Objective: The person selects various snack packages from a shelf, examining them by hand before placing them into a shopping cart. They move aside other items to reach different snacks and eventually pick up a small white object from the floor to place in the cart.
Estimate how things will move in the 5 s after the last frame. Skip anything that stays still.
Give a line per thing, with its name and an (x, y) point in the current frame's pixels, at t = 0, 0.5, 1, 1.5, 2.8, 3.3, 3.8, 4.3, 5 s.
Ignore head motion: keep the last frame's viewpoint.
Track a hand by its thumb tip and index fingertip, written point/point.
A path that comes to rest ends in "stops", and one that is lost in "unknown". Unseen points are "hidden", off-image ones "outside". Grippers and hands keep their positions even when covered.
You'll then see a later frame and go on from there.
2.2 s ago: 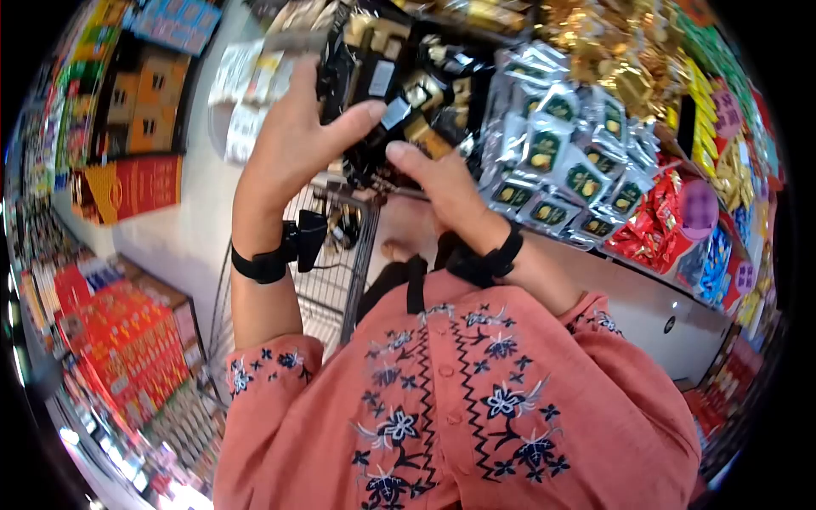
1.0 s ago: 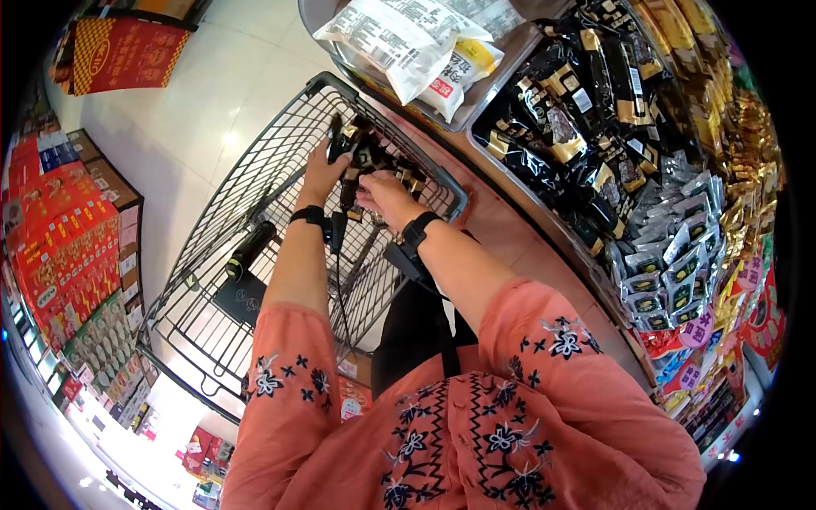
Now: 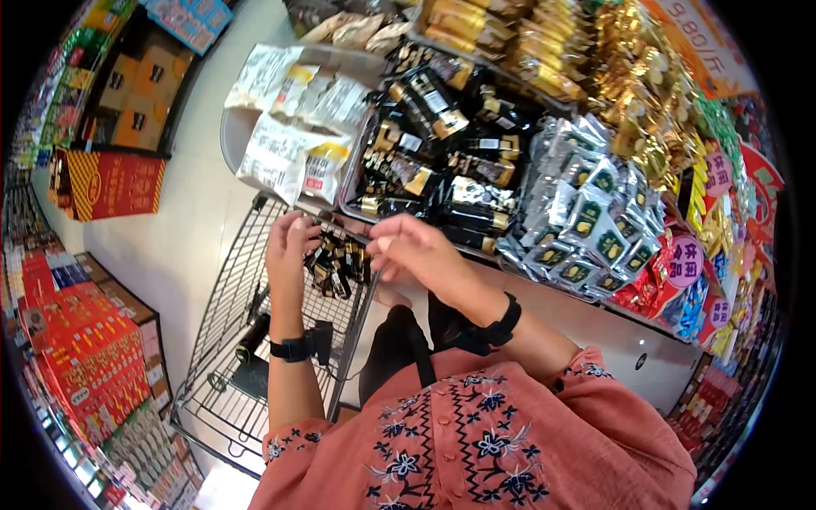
bunch of black and gold snack packets: (414, 134) (414, 121) (404, 131) (409, 136) (416, 141) (413, 141) (413, 141) (399, 150) (271, 301)
left hand: (301, 221)/(303, 213) (377, 170)/(377, 180) (379, 161)/(380, 172) (386, 152)/(389, 152) (386, 135)/(397, 136) (392, 142)/(397, 134) (387, 145)/(396, 135) (385, 150)/(384, 125) (272, 291)/(275, 271)
right hand: (382, 241)/(373, 235) (418, 102)/(442, 83) (403, 134)/(424, 99) (401, 124)/(425, 103) (403, 121)/(430, 106) (405, 119)/(420, 124) (401, 115)/(409, 127) (402, 113)/(396, 107) (287, 288)/(296, 254)

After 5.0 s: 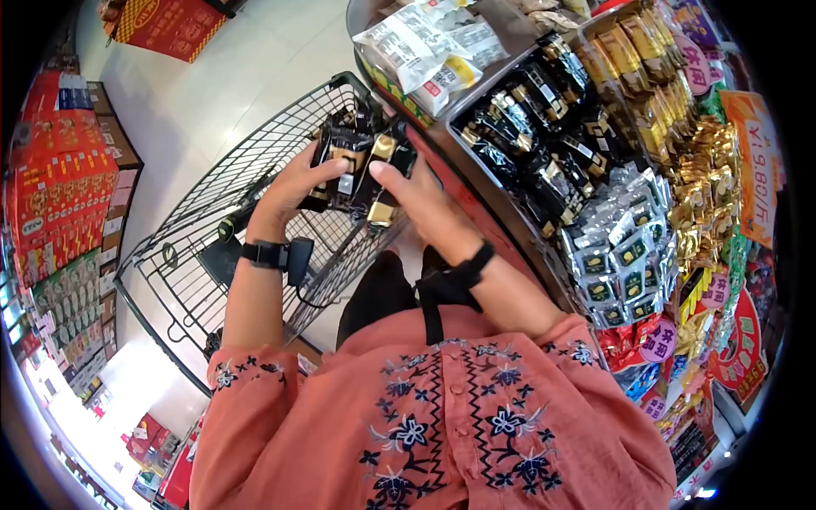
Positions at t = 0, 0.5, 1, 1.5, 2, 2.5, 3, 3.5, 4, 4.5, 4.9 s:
bunch of black and gold snack packets: (361, 166) (351, 141) (353, 145) (367, 151) (367, 151) hidden hidden hidden hidden hidden hidden
bunch of black and gold snack packets: hidden hidden hidden hidden (556, 177) (556, 177) (556, 177) (565, 178) (564, 181) (570, 173) (530, 146)
left hand: (351, 160)/(350, 145) (350, 130)/(337, 117) (339, 127)/(314, 124) (347, 128)/(335, 119) (523, 201)/(550, 142) (562, 201)/(587, 163) (576, 196)/(569, 160) (577, 195)/(565, 160) (574, 190)/(564, 160) (573, 177)/(568, 148) (517, 163)/(501, 122)
right hand: (376, 164)/(387, 139) (367, 143)/(381, 155) (375, 156)/(392, 166) (382, 168)/(388, 178) (457, 232)/(448, 233) (530, 249)/(538, 222) (522, 244)/(531, 228) (529, 241)/(541, 228) (521, 240)/(533, 225) (537, 211)/(539, 209) (533, 200)/(544, 200)

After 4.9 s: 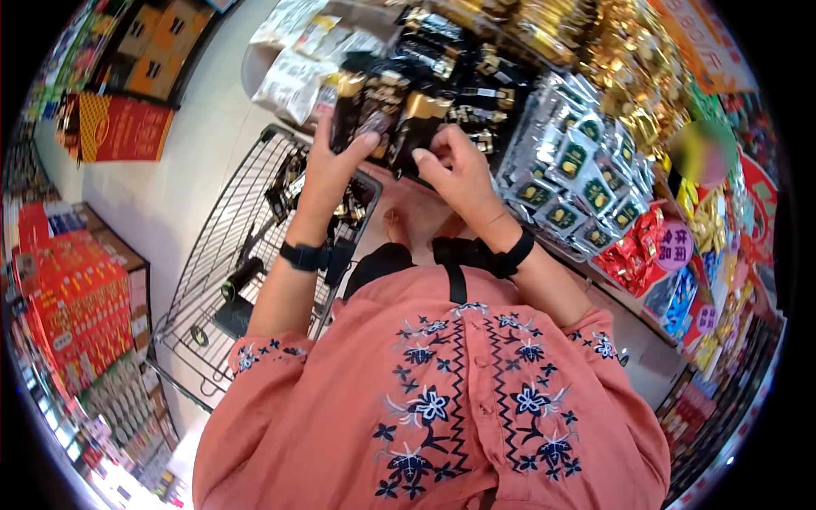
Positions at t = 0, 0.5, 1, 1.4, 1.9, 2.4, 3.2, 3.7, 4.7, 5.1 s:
bunch of black and gold snack packets: (386, 115) (285, 199) (286, 175) (304, 164) hidden hidden hidden hidden hidden hidden
silver and green snack packet: hidden (472, 176) (472, 176) (472, 176) (479, 178) (487, 180) (628, 142) (646, 155) hidden hidden
silver and green snack packet: (533, 194) (533, 194) (533, 194) (533, 194) (533, 194) (533, 194) (533, 194) (533, 194) (634, 158) (640, 156)
left hand: (373, 134)/(358, 110) (282, 209)/(283, 206) (279, 182)/(260, 170) (373, 168)/(364, 147) (512, 196)/(513, 171) (487, 186)/(491, 173) (622, 118)/(615, 123) (576, 161)/(569, 141) (639, 145)/(628, 147) (649, 143)/(638, 133)
right hand: (416, 157)/(431, 152) (311, 215)/(322, 210) (317, 217)/(324, 217) (419, 216)/(416, 214) (516, 240)/(507, 228) (522, 232)/(514, 215) (537, 239)/(526, 222) (538, 239)/(529, 226) (535, 227)/(542, 221) (541, 225)/(543, 221)

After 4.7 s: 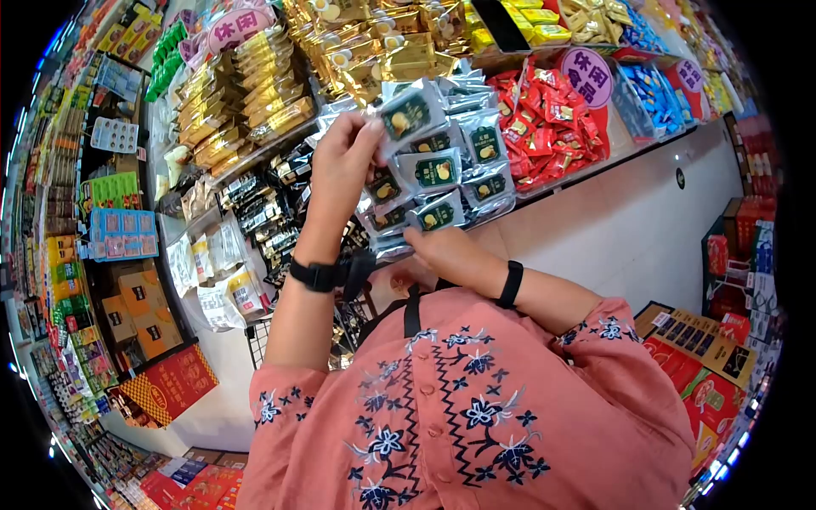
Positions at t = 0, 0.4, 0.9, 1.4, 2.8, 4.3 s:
silver and green snack packet: (407, 117) (427, 91) stops
silver and green snack packet: (389, 218) (393, 237) (476, 127) (479, 100) stops
left hand: (374, 124)/(376, 132) (398, 88)/(391, 88) (330, 172)/(327, 165) (333, 217)/(331, 210) (318, 252)/(304, 229) (289, 284)/(275, 256)
right hand: (419, 253)/(419, 242) (418, 250)/(417, 244) (498, 151)/(494, 160) (495, 125)/(492, 140) (354, 282)/(363, 282) (314, 275)/(317, 268)

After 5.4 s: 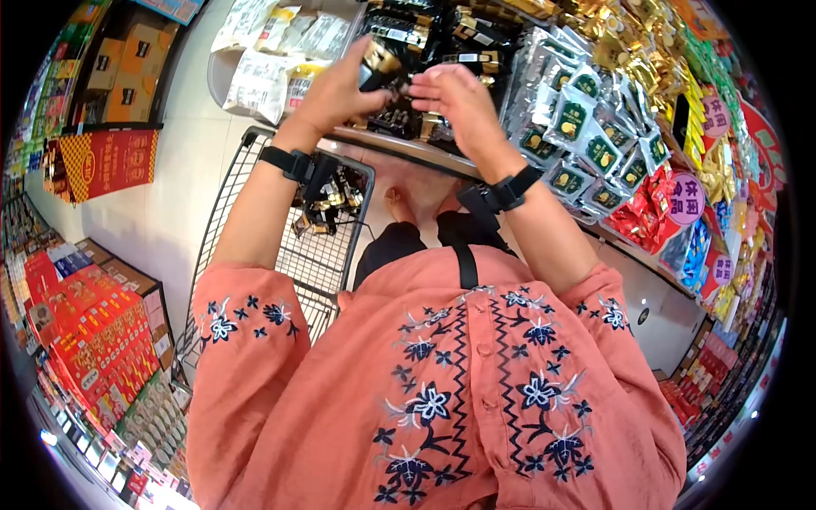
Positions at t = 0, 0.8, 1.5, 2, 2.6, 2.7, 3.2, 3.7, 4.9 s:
bunch of black and gold snack packets: (380, 70) (321, 184) hidden hidden hidden hidden hidden hidden hidden
bunch of black and gold snack packets: (482, 54) (482, 54) (482, 54) (486, 63) (476, 70) (471, 70) (342, 145) (324, 193) (356, 173)
bunch of black and gold snack packets: hidden hidden hidden hidden hidden hidden (396, 34) (396, 34) (415, 25)
left hand: (383, 97)/(366, 42) (333, 194)/(303, 179) (492, 52)/(495, 11) (500, 61)/(488, 23) (500, 80)/(464, 52) (493, 71)/(458, 46) (329, 133)/(326, 123) (327, 189)/(319, 188) (438, 27)/outside
right hand: (436, 73)/(427, 75) (444, 105)/(441, 104) (461, 112)/(460, 104) (463, 98)/(462, 98) (472, 87)/(457, 88) (472, 85)/(459, 85) (344, 155)/(346, 156) (337, 202)/(344, 201) (418, 94)/(409, 103)

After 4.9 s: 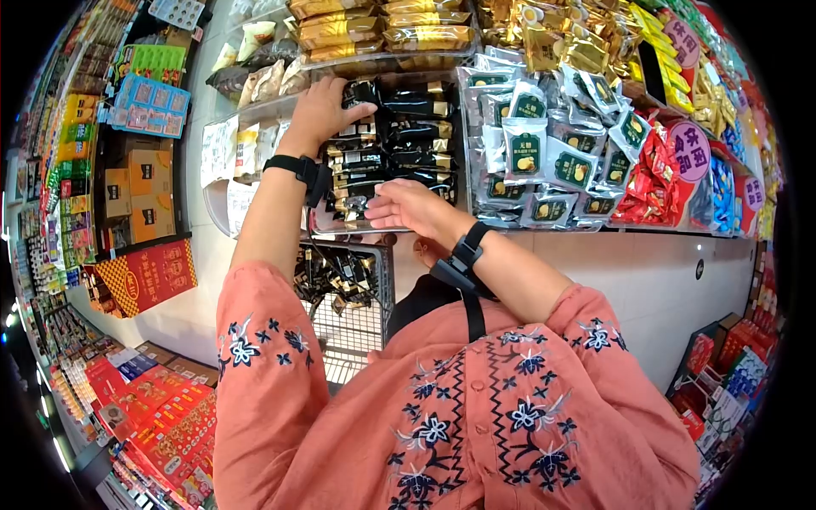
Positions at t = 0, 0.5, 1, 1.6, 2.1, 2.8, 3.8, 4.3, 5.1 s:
bunch of black and gold snack packets: (357, 108) (349, 129) (356, 135) (367, 149) (374, 151) (366, 165) (327, 308) (300, 283) (306, 282)
left hand: (373, 108)/(344, 81) (373, 93)/(348, 101) (372, 84)/(347, 92) (377, 95)/(349, 110) (378, 96)/(349, 110) (374, 113)/(365, 130) (293, 295)/(309, 292) (281, 280)/(269, 278) (276, 265)/(263, 254)
right hand: (378, 185)/(376, 192) (365, 169)/(360, 177) (370, 155)/(362, 166) (367, 160)/(360, 166) (374, 163)/(364, 171) (375, 168)/(366, 171) (320, 313)/(328, 314) (304, 288)/(308, 290) (326, 257)/(327, 267)

